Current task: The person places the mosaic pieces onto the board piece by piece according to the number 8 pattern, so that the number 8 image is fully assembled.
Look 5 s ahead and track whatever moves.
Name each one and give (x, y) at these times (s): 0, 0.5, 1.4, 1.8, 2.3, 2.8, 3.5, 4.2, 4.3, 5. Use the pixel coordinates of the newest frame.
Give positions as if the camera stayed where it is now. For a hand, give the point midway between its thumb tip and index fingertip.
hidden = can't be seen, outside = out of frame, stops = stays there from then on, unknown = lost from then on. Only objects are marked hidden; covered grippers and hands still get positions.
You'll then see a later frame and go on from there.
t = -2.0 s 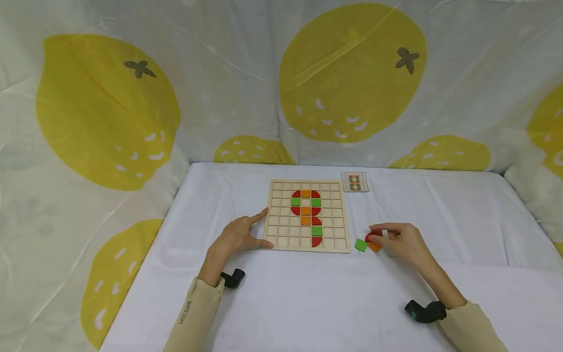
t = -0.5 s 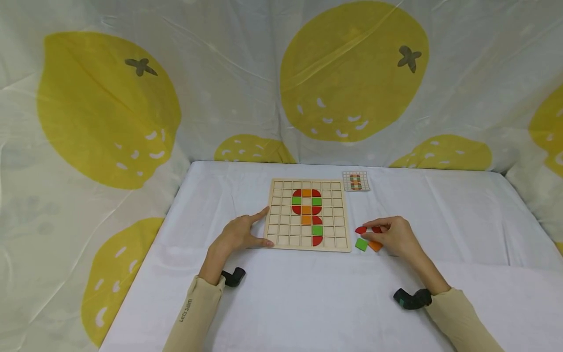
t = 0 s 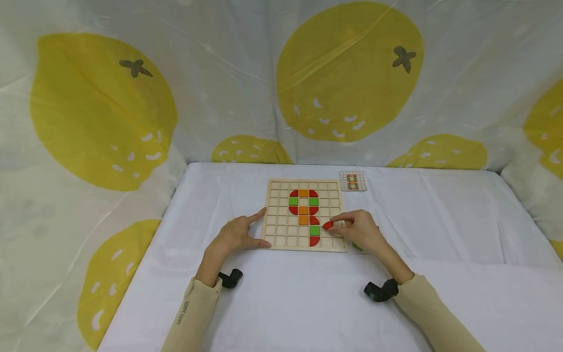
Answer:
red quarter-circle mosaic piece: (328, 225) (295, 221) stops
orange square mosaic piece: (372, 245) (372, 245) (372, 245) (372, 245) (372, 245) (372, 245) (372, 245) (371, 244) (370, 241) (335, 234)
right hand: (324, 226) (289, 221) (288, 220) (310, 219) (360, 230) (372, 229) (371, 232) (366, 247) (367, 245) (333, 237)

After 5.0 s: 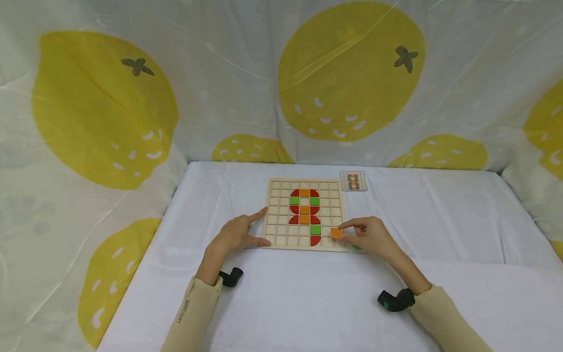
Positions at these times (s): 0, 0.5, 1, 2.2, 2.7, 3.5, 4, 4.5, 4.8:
orange square mosaic piece: (336, 234) (306, 239) stops
red quarter-circle mosaic piece: (374, 229) (374, 229) (374, 229) (375, 229) (368, 231) (300, 238) (292, 239) stops
right hand: (334, 236) (302, 242) (299, 242) (373, 230) (366, 233) (297, 241) (287, 242) (287, 242) (295, 241)

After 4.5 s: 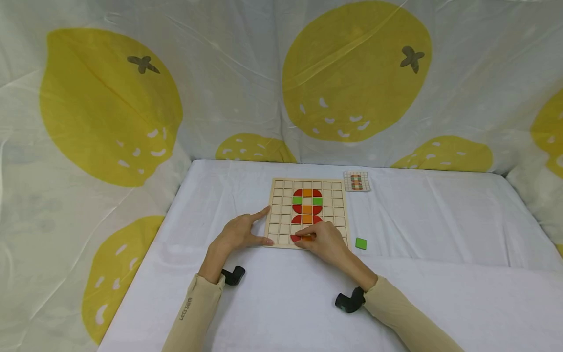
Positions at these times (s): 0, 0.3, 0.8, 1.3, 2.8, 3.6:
green square mosaic piece: (361, 243) (361, 243) (361, 242) (356, 239) (296, 228) (295, 229)
right hand: (289, 241) (297, 241) (358, 242) (356, 243) (293, 230) (292, 229)

